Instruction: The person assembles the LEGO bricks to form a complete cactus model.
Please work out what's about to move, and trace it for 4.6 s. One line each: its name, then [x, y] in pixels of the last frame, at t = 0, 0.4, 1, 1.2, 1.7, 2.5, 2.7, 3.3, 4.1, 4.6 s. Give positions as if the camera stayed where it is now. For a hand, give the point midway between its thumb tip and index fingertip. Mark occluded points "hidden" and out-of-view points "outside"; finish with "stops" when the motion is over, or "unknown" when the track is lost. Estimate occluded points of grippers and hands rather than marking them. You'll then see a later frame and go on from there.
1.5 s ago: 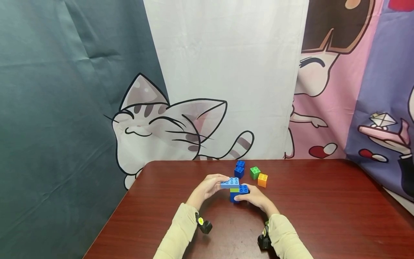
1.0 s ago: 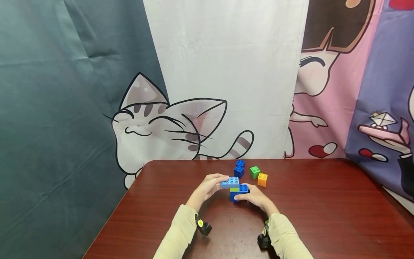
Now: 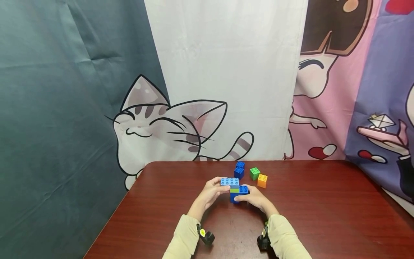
right hand: [236, 196] [236, 196] [236, 196] [236, 195] [238, 193] [243, 185] [246, 180] [256, 192] [266, 218] [268, 224]

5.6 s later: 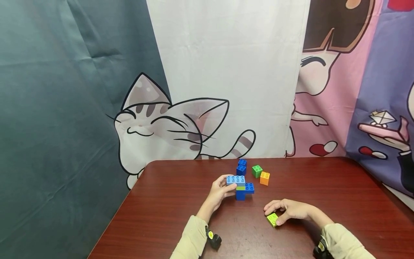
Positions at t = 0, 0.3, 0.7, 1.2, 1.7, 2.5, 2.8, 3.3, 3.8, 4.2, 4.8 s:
flat lime green 2x2 plate: [273, 219] [273, 220] [273, 218] [270, 213] stops
left hand: [235, 182] [235, 182] [235, 182] [235, 182] [235, 182] [235, 182] [236, 183] [238, 189] stops
right hand: [271, 220] [272, 222] [272, 221] [269, 216] [267, 212] [268, 204] [270, 190] [269, 176] [266, 177] [265, 178] [261, 176]

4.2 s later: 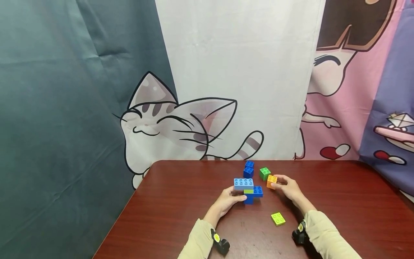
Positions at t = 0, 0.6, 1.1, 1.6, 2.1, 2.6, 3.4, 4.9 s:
orange 2x2 brick: [272, 181] [268, 180] [256, 170] [242, 170] [238, 172] [236, 177] stops
right hand: [274, 181] [270, 179] [257, 169] [244, 170] [239, 171] [237, 176] [236, 177] [236, 180]

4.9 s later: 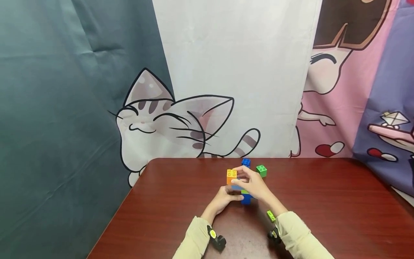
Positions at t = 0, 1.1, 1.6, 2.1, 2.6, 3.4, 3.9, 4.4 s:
right hand: [232, 177] [232, 178] [232, 175] [239, 171] [254, 176] [263, 193] [264, 201] [265, 209]

